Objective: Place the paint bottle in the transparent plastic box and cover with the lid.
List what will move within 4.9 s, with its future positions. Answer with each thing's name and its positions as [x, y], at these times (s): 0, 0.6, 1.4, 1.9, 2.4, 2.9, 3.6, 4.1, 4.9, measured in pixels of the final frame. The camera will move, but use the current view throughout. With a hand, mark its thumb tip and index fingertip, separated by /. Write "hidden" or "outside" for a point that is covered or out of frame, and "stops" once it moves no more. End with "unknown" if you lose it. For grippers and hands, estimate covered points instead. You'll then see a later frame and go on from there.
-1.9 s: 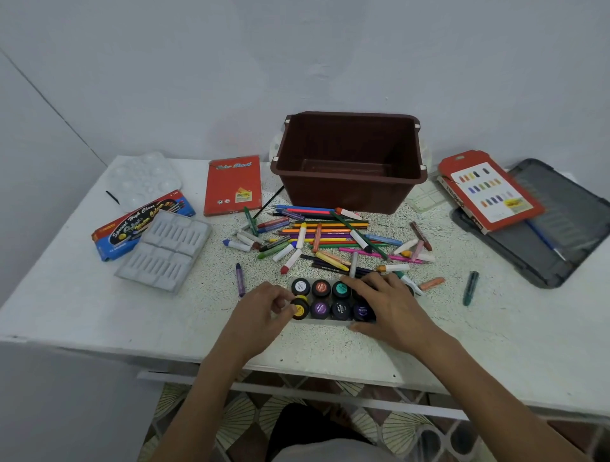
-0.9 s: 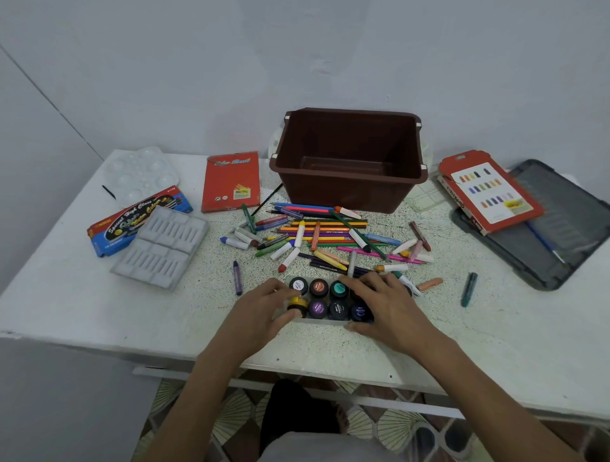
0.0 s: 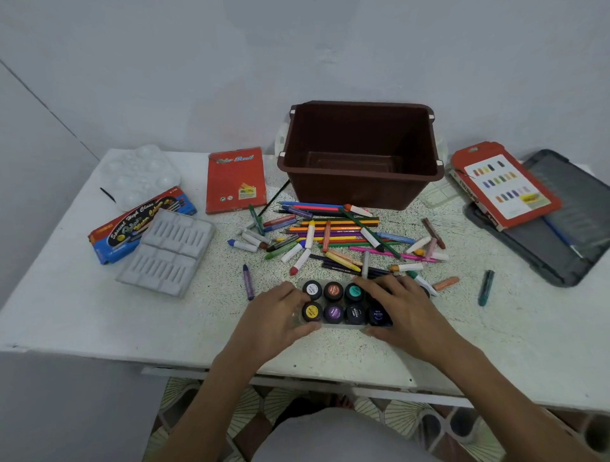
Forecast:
left hand: [322, 325]/[308, 301] [315, 319]/[313, 302] [311, 313]/[309, 304] [311, 298]/[314, 287] [325, 306]/[325, 280] [339, 334]/[337, 290] [339, 333]/[338, 290] [348, 334]/[348, 287] [355, 340]/[356, 291]
right hand: [364, 334]/[358, 279] [328, 320]/[327, 312] [330, 317]/[330, 306] [335, 298]/[331, 290] [336, 297]/[333, 291] [358, 297]/[355, 285] [357, 297]/[358, 292] [357, 321]/[356, 312] [377, 321]/[377, 309]

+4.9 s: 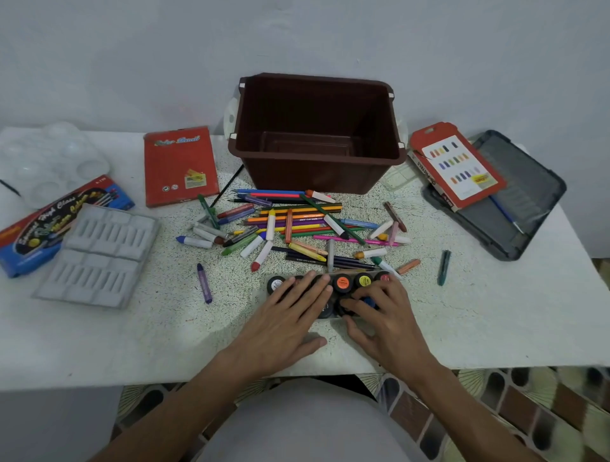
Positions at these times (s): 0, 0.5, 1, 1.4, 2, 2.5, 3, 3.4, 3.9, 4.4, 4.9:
left hand: [325, 335]/[323, 284] [325, 335]/[323, 284] [325, 335]/[323, 284] [325, 334]/[323, 283] [342, 333]/[343, 282] [344, 334]/[343, 283] [353, 331]/[361, 278] [349, 335]/[357, 286] [348, 331]/[355, 282] [343, 313]/[354, 294] [351, 312]/[354, 299]
right hand: [346, 313]/[346, 301] [352, 300]/[349, 293] [350, 292]/[344, 283] [348, 288]/[345, 282] [369, 291]/[366, 282] [369, 289]/[364, 283] [378, 307]/[375, 301] [367, 313]/[369, 302] [369, 312]/[368, 302] [370, 314]/[369, 304] [383, 304]/[382, 293]

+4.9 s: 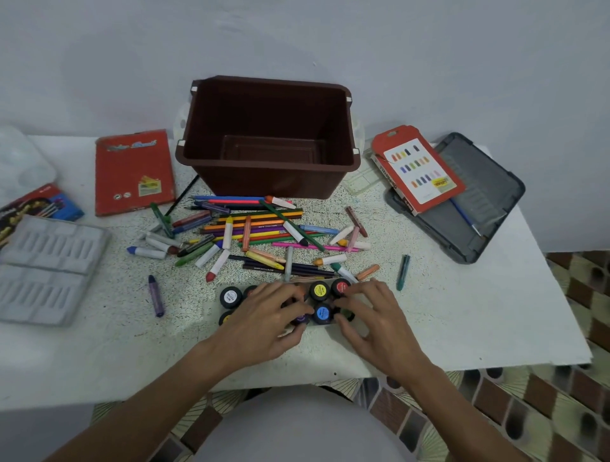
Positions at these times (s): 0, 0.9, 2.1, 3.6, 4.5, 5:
long clear plastic lid: [364, 179] [364, 179] [364, 179] [364, 179] [364, 179] [382, 154]
red oil pastel box with color chart: [416, 169] [416, 169] [416, 169] [416, 169] [410, 178] [430, 173]
left hand: [305, 323]/[309, 309] [317, 324]/[325, 294] [296, 326]/[287, 283] [348, 236]/[352, 226] [385, 168]/[358, 161] [414, 151]/[391, 144]
right hand: [338, 313]/[337, 302] [345, 294]/[342, 286] [306, 332]/[311, 286] [367, 236]/[360, 217] [422, 116]/[425, 121] [457, 93]/[450, 103]

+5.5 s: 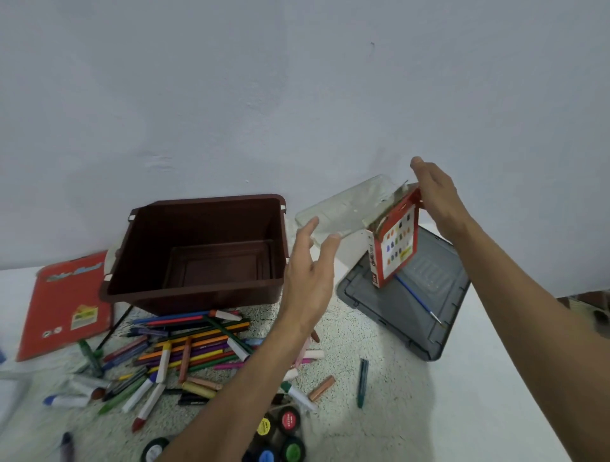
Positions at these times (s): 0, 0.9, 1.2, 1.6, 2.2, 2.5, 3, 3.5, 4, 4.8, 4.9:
long clear plastic lid: [347, 209] [278, 225] [224, 265] [207, 328] [238, 407] [244, 422] [239, 420] [239, 424] [244, 421] [226, 430] [226, 429]
red oil pastel box with color chart: [395, 236] [334, 250] stops
left hand: [336, 231]/[323, 211] [188, 281]/[193, 257] [103, 326]/[104, 301] [62, 396]/[60, 360] [116, 461]/[120, 443] outside outside outside/[110, 460] outside/[147, 438] outside/[194, 437] outside/[198, 435]
right hand: [415, 155]/[408, 168] [352, 167]/[345, 165] [295, 219]/[291, 207] [266, 311]/[255, 312] [296, 421]/[279, 436] [302, 436]/[287, 432] [302, 441]/[294, 431] [296, 452]/[290, 446] [298, 459]/[288, 434] outside/[270, 449] outside/[268, 452]

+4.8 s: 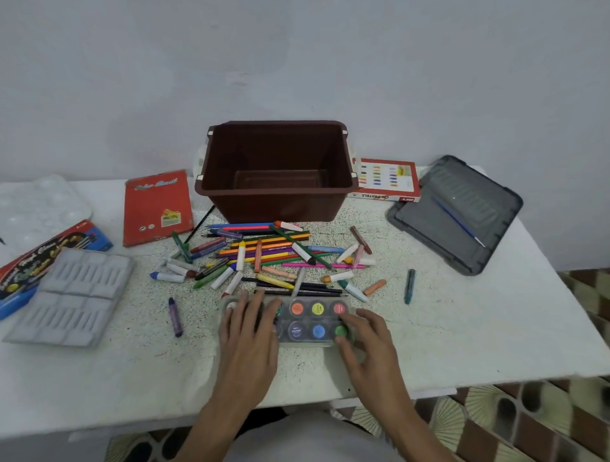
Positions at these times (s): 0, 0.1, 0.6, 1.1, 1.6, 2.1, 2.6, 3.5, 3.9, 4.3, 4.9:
yellow paint bottle with black cap: [243, 334] [243, 334] [243, 334] [243, 334] [243, 334] [243, 334] [235, 296] [220, 219] [234, 165] hidden hidden
clear plastic box of paint bottles: [286, 322] [286, 322] [286, 322] [286, 322] [283, 320] [283, 319] [285, 319] [277, 202] [280, 155] [278, 188] [278, 191]
long clear plastic lid: [286, 319] [286, 318] [286, 317] [286, 316] [284, 317] [283, 316] [285, 316] [277, 200] [280, 153] [279, 186] [279, 189]
left hand: [271, 330]/[274, 305] [281, 327]/[276, 305] [282, 327]/[276, 304] [243, 315]/[240, 298] [231, 321]/[218, 315] [231, 321]/[218, 317] [241, 338]/[251, 277] [238, 229]/[243, 163] [244, 176]/[244, 122] [241, 193]/[246, 167] [260, 184]/[248, 176]
right hand: [339, 335]/[338, 314] [337, 335]/[340, 312] [338, 338]/[346, 313] [339, 341]/[332, 312] [314, 342]/[322, 311] [315, 343]/[324, 314] [332, 352]/[326, 317] [317, 228]/[328, 199] [316, 180]/[324, 150] [310, 195]/[318, 180] [309, 179]/[313, 179]

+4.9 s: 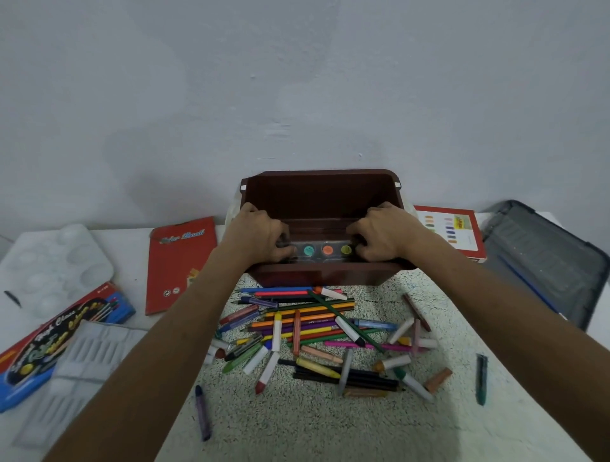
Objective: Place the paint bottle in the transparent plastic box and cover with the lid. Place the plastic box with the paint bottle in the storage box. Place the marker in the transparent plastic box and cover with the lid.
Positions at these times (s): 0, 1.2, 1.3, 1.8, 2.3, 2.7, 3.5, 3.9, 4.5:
clear ribbed plastic marker tray: [548, 252] [548, 252] [548, 252] [538, 251] [536, 258] [546, 262] [309, 411] [300, 423] [326, 433]
left hand: [298, 246]/[282, 232] [394, 207]/[392, 212] [453, 209]/[451, 213] [503, 229]/[494, 216] [505, 233]/[501, 217] [502, 251]/[479, 234] [249, 424]/[246, 406] outside/[258, 424] outside/[314, 416]
right hand: [356, 243]/[359, 240] [492, 247]/[494, 235] [524, 257]/[531, 243] [578, 291]/[585, 273] [581, 297]/[583, 275] [602, 284]/outside [375, 411]/[368, 387] [365, 432]/[361, 405] [369, 434]/[342, 421]

